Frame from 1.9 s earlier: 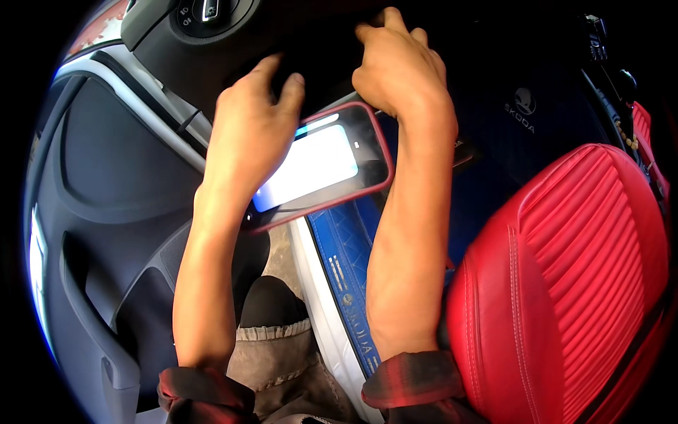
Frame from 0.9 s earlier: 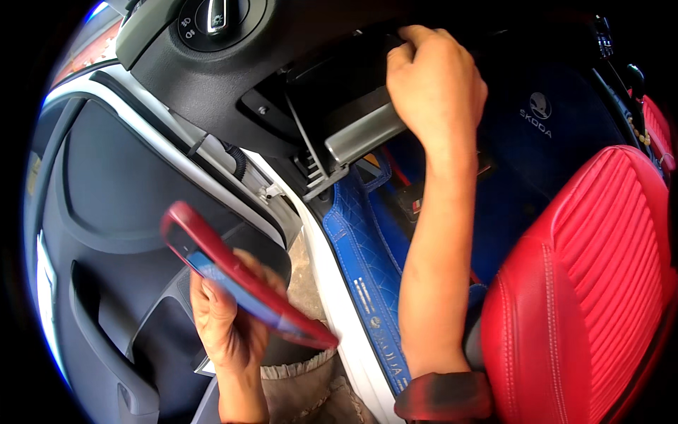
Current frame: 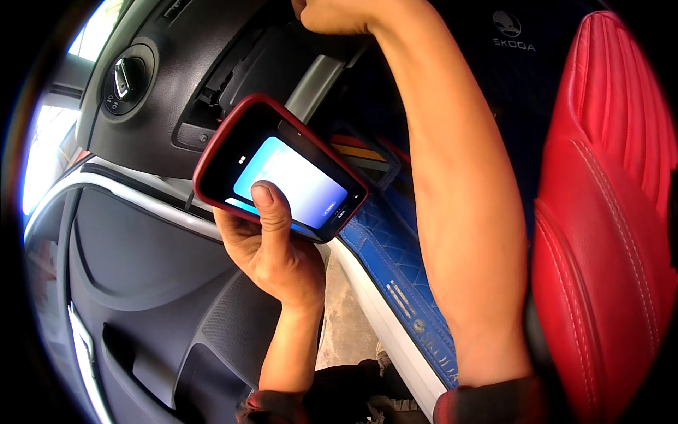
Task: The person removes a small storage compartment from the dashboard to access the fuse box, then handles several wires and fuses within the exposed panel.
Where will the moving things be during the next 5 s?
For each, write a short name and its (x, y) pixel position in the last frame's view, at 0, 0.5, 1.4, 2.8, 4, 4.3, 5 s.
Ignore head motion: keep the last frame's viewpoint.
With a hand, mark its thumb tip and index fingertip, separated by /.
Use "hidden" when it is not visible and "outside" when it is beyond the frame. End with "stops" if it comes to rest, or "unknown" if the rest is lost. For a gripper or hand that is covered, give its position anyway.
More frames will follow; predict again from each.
smartphone in red case: (284, 172) (290, 178) (294, 180) (246, 188) (278, 191) (269, 189) (156, 288)
black storage compartment with silver trim: (291, 74) (293, 75) (291, 81) (288, 86) (281, 99) (278, 92) (296, 84)
left hand: (252, 187)/(251, 169) (260, 189)/(260, 173) (267, 196)/(266, 181) (230, 223)/(203, 187) (267, 216)/(246, 190) (254, 198)/(246, 181) (133, 314)/(126, 241)
right hand: (333, 7)/(319, 4) (324, 10)/(307, 8) (323, 11)/(310, 0) (332, 4)/(333, 4) outside/(251, 12) (263, 9)/(261, 29) (198, 110)/(192, 113)

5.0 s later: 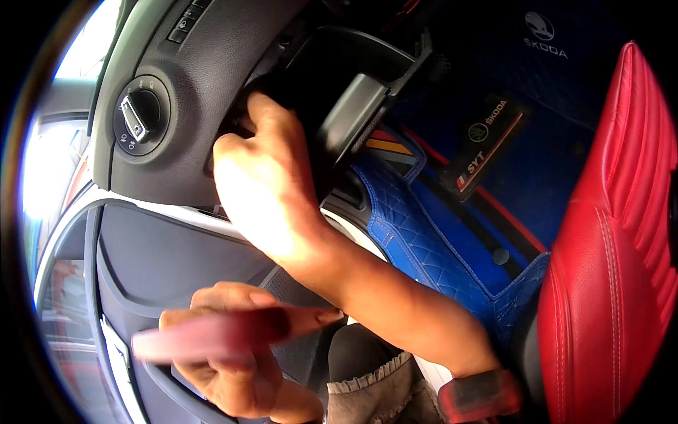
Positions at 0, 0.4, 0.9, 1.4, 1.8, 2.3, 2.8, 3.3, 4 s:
smartphone in red case: (233, 333) (284, 379) (329, 371) (258, 361) (292, 281) (323, 286) (377, 217) (365, 218) (401, 237)
black storage compartment with silver trim: (334, 101) (328, 114) (341, 106) (338, 97) (339, 106) (334, 119) (342, 110) (318, 112) (366, 133)
left hand: (221, 363)/(189, 290) (284, 394)/(232, 322) (356, 391)/(269, 320) (241, 383)/(230, 309) (192, 263)/(248, 244) (294, 232)/(306, 181) (330, 178)/(338, 173) (308, 179)/(315, 174) (364, 204)/(330, 183)
right hand: (233, 134)/(227, 137) (231, 131)/(227, 117) (245, 122)/(244, 93) (223, 116)/(232, 94) (456, 22)/(459, 16) (443, 24)/(412, 43) (423, 9)/(412, 44) (415, 10)/(399, 38) (438, 19)/(428, 55)

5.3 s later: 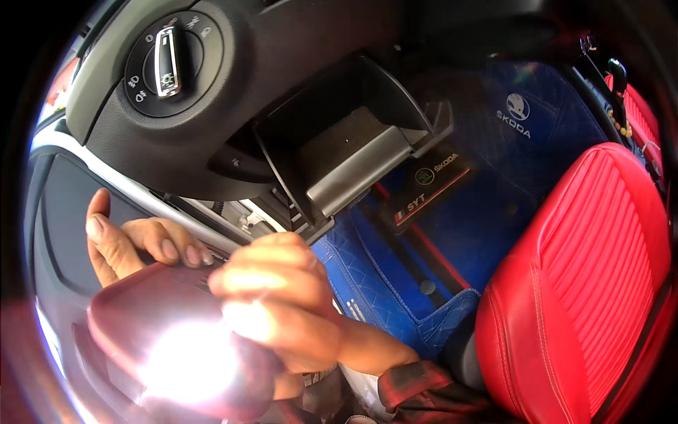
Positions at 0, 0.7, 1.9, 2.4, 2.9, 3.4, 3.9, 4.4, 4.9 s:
smartphone in red case: (185, 339) (445, 215) (417, 159) (420, 177) (402, 159) (404, 184) (525, 183) (585, 205) (589, 230)
black storage compartment with silver trim: (344, 143) (343, 133) (334, 142) (324, 141) (317, 139) (304, 136) (338, 133) (347, 139) (323, 142)
left hand: (102, 215)/(130, 189) (333, 165)/(294, 116) (322, 169)/(293, 119) (258, 164)/(268, 176) (273, 146)/(269, 177) (273, 153)/(272, 173) (296, 145)/(302, 162) (295, 149)/(299, 170) (279, 149)/(278, 167)
right hand: (225, 342)/(226, 296) (451, 171)/(412, 162) (466, 126)/(423, 150) (474, 144)/(417, 130) (456, 120)/(416, 139) (461, 155)/(402, 137) (509, 75)/(512, 124) (565, 165)/(576, 162) (352, 83)/(362, 74)

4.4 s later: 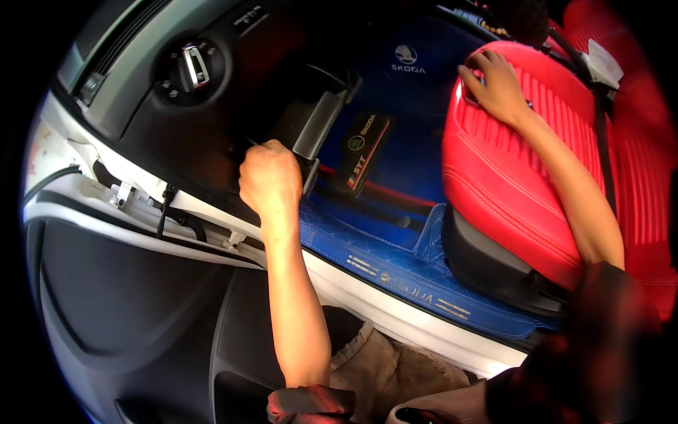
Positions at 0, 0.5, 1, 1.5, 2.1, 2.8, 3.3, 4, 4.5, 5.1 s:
smartphone in red case: (482, 89) (493, 103) stops
black storage compartment with silver trim: (302, 119) (284, 127) (289, 122) (288, 120) (288, 121) (286, 121) (285, 120) (285, 125) (287, 124) (291, 123)
left hand: (266, 141)/(271, 161) (255, 145)/(254, 165) (261, 140)/(236, 147) (282, 122)/(229, 116) (280, 119)/(227, 114) (278, 118)/(220, 122) (271, 110)/(229, 124) (267, 119)/(234, 127) (278, 120)/(230, 110) (286, 115)/(230, 108)
right hand: (454, 72)/(463, 68) (292, 79)/(292, 73) (301, 77)/(293, 73) (305, 81)/(294, 81) (304, 85)/(289, 84) (280, 77)/(283, 70) (271, 67)/(278, 63) (274, 61)/(268, 63) (274, 66)/(269, 63) (270, 74)/(275, 62)

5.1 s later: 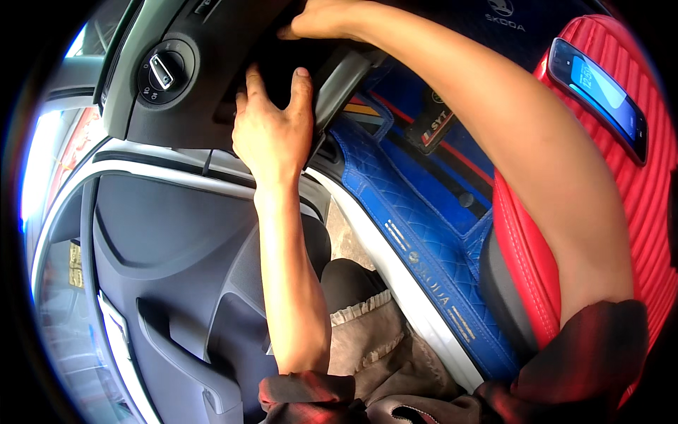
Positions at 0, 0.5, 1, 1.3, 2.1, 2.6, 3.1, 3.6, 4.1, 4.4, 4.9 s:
black storage compartment with silver trim: (321, 76) (317, 83) (312, 86) (316, 85) (373, 102) (356, 100) (361, 111) (363, 112) (411, 122) (460, 134) (461, 185)
left hand: (306, 71)/(250, 66) (301, 71)/(253, 60) (282, 74)/(259, 60) (279, 80)/(264, 61) (338, 141)/(327, 100) (356, 153)/(354, 132) (366, 163)/(358, 149) (329, 140)/(327, 143) (370, 138)/(379, 134) (423, 143)/(428, 141) (529, 41)/(492, 36)
right hand: (285, 28)/(306, 9) (287, 14)/(309, 5) (289, 15)/(310, 8) (297, 19)/(309, 13) (369, 81)/(354, 57) (406, 100)/(375, 69) (398, 85)/(401, 75) (371, 95)/(410, 82) (411, 114)/(453, 103) (416, 93)/(445, 85) (436, 120)/(440, 111)

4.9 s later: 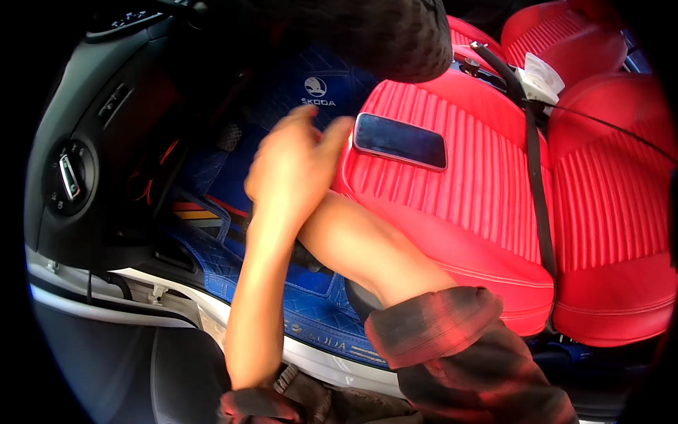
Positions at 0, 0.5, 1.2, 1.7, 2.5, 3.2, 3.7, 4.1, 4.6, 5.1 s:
smartphone in red case: (399, 141) (383, 140) (176, 273) (174, 212) (194, 197) (169, 220) (176, 221) (185, 222) (196, 259) (196, 268)
black storage compartment with silver trim: (305, 254) (274, 218) (281, 232) stops
looped orange wire: (134, 187) (134, 187) (134, 187) (134, 187) (134, 187) (134, 187) (134, 187) (134, 187) (134, 191) (156, 176)
left hand: (338, 129)/(310, 130) (347, 134)/(338, 132) (161, 265)/(145, 259) (186, 228)/(176, 218) (207, 198)/(205, 185) (183, 220)/(172, 205) (194, 226)/(187, 220) (202, 230)/(200, 226) (216, 269)/(211, 263) (213, 271)/(214, 277)
right hand: (269, 208)/(271, 198) (259, 201)/(259, 196) (208, 237)/(192, 258) (225, 207)/(209, 215) (228, 220)/(220, 213) (160, 159)/(152, 144) (172, 162)/(156, 160) (172, 180)/(166, 174) (155, 214)/(152, 201) (159, 189)/(158, 182)

